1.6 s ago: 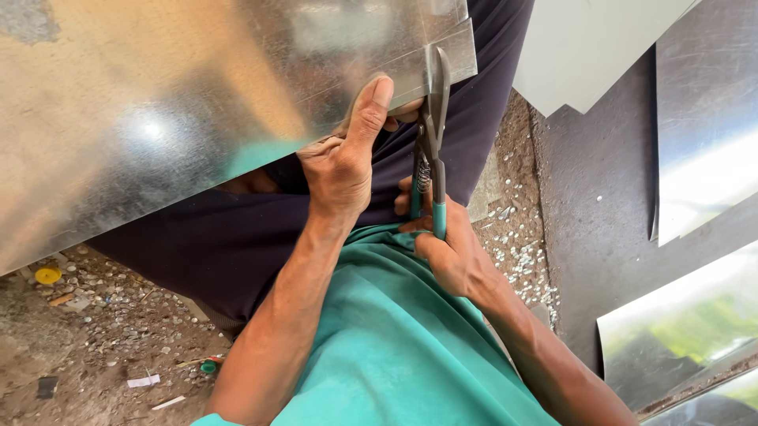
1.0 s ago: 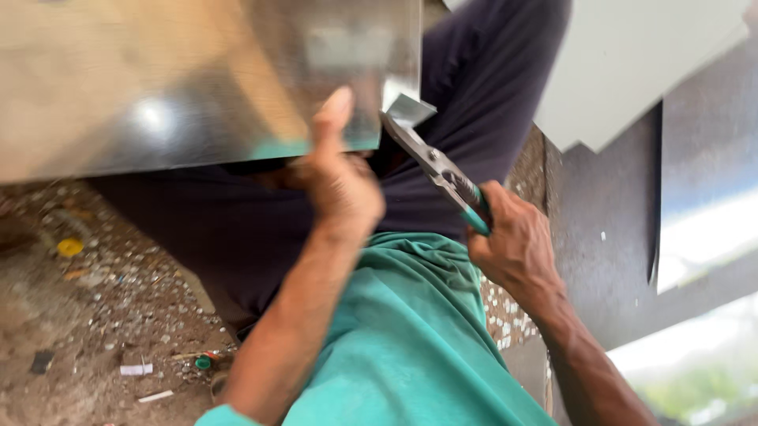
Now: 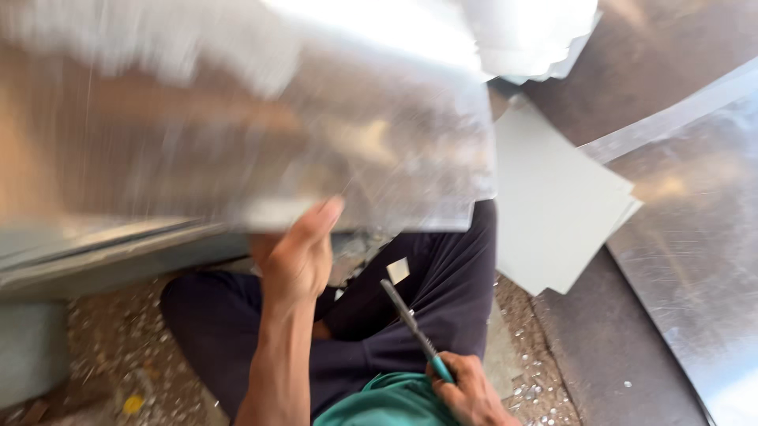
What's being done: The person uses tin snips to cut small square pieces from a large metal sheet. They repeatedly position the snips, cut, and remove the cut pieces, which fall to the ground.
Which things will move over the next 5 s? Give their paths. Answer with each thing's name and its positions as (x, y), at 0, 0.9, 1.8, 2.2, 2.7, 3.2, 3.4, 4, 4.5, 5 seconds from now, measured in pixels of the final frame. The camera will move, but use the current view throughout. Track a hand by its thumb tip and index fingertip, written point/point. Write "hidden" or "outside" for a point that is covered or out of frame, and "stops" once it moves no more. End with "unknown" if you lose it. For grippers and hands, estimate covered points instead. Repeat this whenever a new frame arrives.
tin snips with teal handles: (415, 329) (424, 304) (301, 299) (314, 293) (409, 301) (428, 290) (424, 285) (451, 311) (443, 319) (394, 327)
shiny metal sheet: (249, 101) (412, 38) hidden hidden hidden hidden hidden hidden hidden hidden
shiny metal sheet: (83, 237) (257, 152) (203, 241) (209, 238) (238, 234) (316, 208) (318, 205) (292, 210) (270, 189) (245, 236)
left hand: (324, 213)/(299, 186) (166, 249)/(106, 244) (219, 297)/(225, 294) (175, 247)/(205, 273) (315, 250)/(318, 275) (403, 242)/(401, 236) (405, 238)/(402, 232) (428, 241)/(404, 231) (184, 280)/(181, 252) (286, 279)/(289, 267)
right hand: (438, 382)/(434, 377) (446, 354)/(438, 352) (330, 364)/(306, 334) (341, 348)/(339, 346) (421, 381)/(396, 339) (423, 370)/(408, 325) (424, 362)/(407, 329) (461, 364)/(457, 359) (451, 370)/(449, 369) (430, 387)/(407, 374)

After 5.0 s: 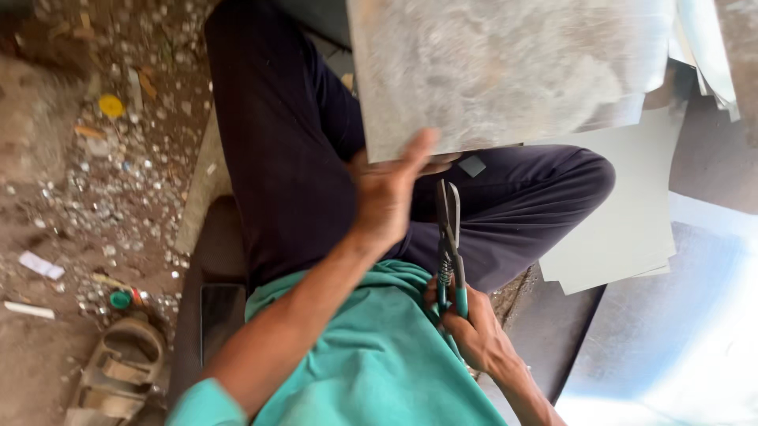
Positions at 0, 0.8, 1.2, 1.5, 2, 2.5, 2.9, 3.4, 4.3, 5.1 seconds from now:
tin snips with teal handles: (450, 246) (447, 205) (452, 225) (494, 245) (490, 229) (488, 231) (477, 244) (443, 228) (427, 189) (473, 232)
shiny metal sheet: (503, 65) (508, 92) (500, 105) (415, 82) (445, 97) (436, 90) (424, 64) (523, 105) (533, 107) (418, 105)
left hand: (431, 138)/(430, 124) (401, 156)/(402, 152) (405, 62)/(404, 122) (490, 162)/(491, 168) (512, 177)/(510, 172) (517, 155)/(500, 145) (407, 81)/(420, 117) (434, 122)/(432, 124) (401, 60)/(396, 101) (493, 183)/(489, 171)
right hand: (457, 317)/(434, 291) (452, 284)/(438, 268) (469, 287)/(456, 276) (467, 312)/(455, 265) (458, 293)/(455, 248) (482, 286)/(480, 280) (471, 303)/(465, 304) (441, 295)/(429, 285) (421, 255)/(416, 254) (451, 311)/(437, 259)

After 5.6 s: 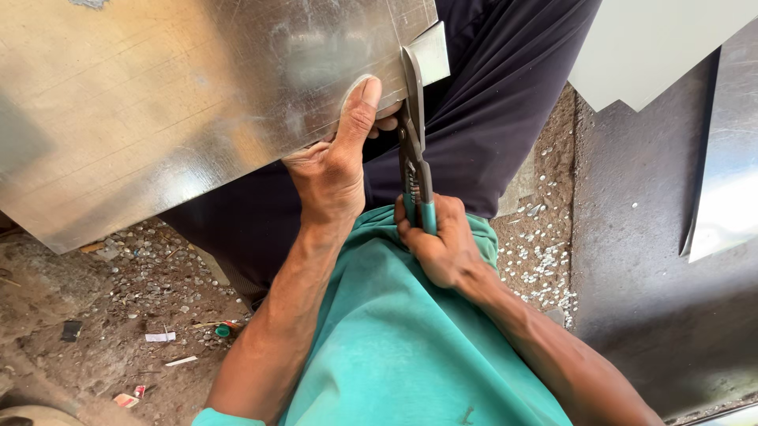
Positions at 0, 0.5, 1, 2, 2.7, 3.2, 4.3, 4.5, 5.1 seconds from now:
tin snips with teal handles: (413, 144) (460, 164) (398, 172) (351, 145) (438, 146) (441, 127) (423, 157) (434, 158) (468, 135)
shiny metal sheet: (189, 83) (195, 64) outside outside (233, 52) (228, 47) outside outside outside
left hand: (371, 98)/(368, 90) (377, 117)/(354, 93) (160, 147)/(187, 145) (150, 22)/(199, 88) (407, 66)/(405, 54) (413, 68)/(408, 52) (214, 101)/(144, 26) unknown
right hand: (410, 229)/(401, 222) (458, 220)/(449, 218) (424, 254)/(404, 237) (384, 233)/(379, 234) (422, 236)/(408, 183) (417, 218)/(407, 205) (439, 224)/(433, 216) (436, 227)/(431, 222) (458, 204)/(449, 195)

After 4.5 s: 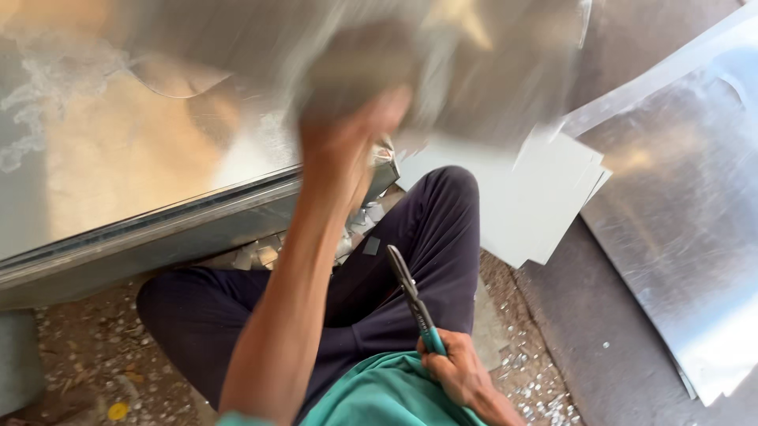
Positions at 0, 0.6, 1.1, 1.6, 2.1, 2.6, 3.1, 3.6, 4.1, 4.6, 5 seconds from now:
tin snips with teal handles: (415, 301) (437, 283) (385, 292) (309, 296) (309, 290) (337, 281) (375, 272) (375, 261) (376, 258) (383, 271) (309, 297)
shiny metal sheet: (379, 53) outside outside hidden hidden hidden hidden hidden hidden hidden hidden
shiny metal sheet: (142, 148) (198, 109) (241, 172) (221, 221) (222, 231) (259, 204) (221, 273) (227, 272) (196, 287) (270, 220) (252, 220)
left hand: (401, 101)/(394, 53) (114, 132)/(40, 116) (159, 312)/(166, 311) (222, 293)/(224, 288) (226, 291)/(231, 288) (166, 238)/(213, 255) (310, 244)/(308, 233) (315, 240)/(315, 232) (312, 232)/(315, 223) (107, 335)/(125, 316) (209, 295)/(217, 288)
right hand: (428, 356)/(424, 354) (444, 337)/(436, 332) (415, 343)/(410, 345) (342, 362)/(320, 336) (340, 356)/(322, 333) (366, 318)/(366, 318) (395, 346)/(370, 309) (397, 331)/(379, 314) (405, 307)/(402, 306) (410, 323)/(403, 325) (350, 357)/(320, 336)

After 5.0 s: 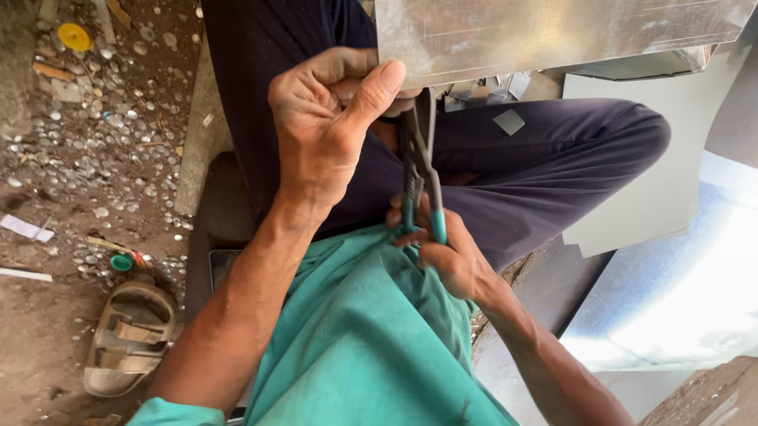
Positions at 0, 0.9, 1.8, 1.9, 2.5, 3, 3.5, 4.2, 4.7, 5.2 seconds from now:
tin snips with teal handles: (422, 160) (438, 141) (501, 188) (498, 184) (525, 225) (486, 198) (425, 168) (428, 158) (496, 204) (480, 182)
shiny metal sheet: (557, 33) (538, 57) (449, 45) (448, 47) (403, 23) (395, 4) (540, 51) (542, 66) (386, 33) (388, 60)
left hand: (388, 76)/(394, 73) outside/(415, 25) (531, 141)/(532, 123) (530, 139)/(531, 120) (557, 145)/(544, 137) outside (371, 110)/(369, 106) (395, 8)/(374, 67) (481, 122)/(479, 117) (492, 129)/(490, 113)
right hand: (433, 262)/(395, 206) (441, 228)/(429, 223) (467, 269)/(462, 214) (467, 267)/(457, 224) (513, 275)/(506, 271) (466, 263)/(457, 260) (425, 270)/(394, 214) (425, 239)/(421, 239) (466, 279)/(448, 233) (455, 264)/(445, 205)

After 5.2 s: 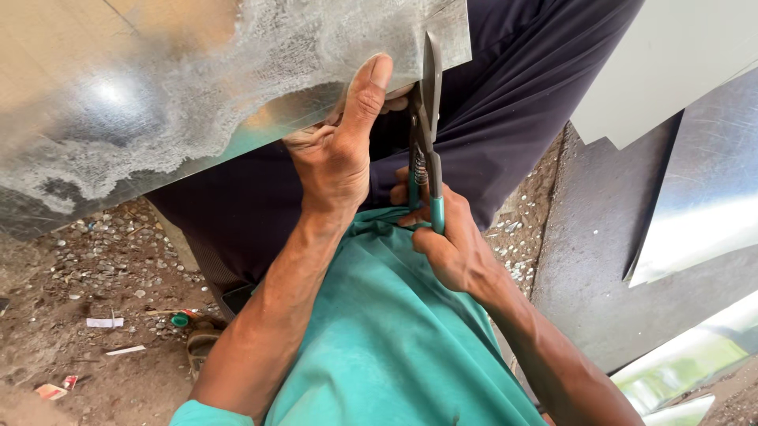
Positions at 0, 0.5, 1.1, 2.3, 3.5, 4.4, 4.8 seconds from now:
tin snips with teal handles: (426, 136) (436, 121) (436, 143) (352, 129) (447, 154) (438, 174) (471, 167)
shiny metal sheet: (201, 77) (226, 64) (215, 45) outside (204, 3) outside outside
left hand: (379, 84)/(370, 65) (350, 54)/(344, 57) outside unknown
right hand: (424, 240)/(400, 176) (446, 183)/(438, 175) (453, 213)/(446, 214) (390, 219)/(380, 213) (452, 219)/(451, 210) (444, 243)/(439, 235) (461, 244)/(458, 238)

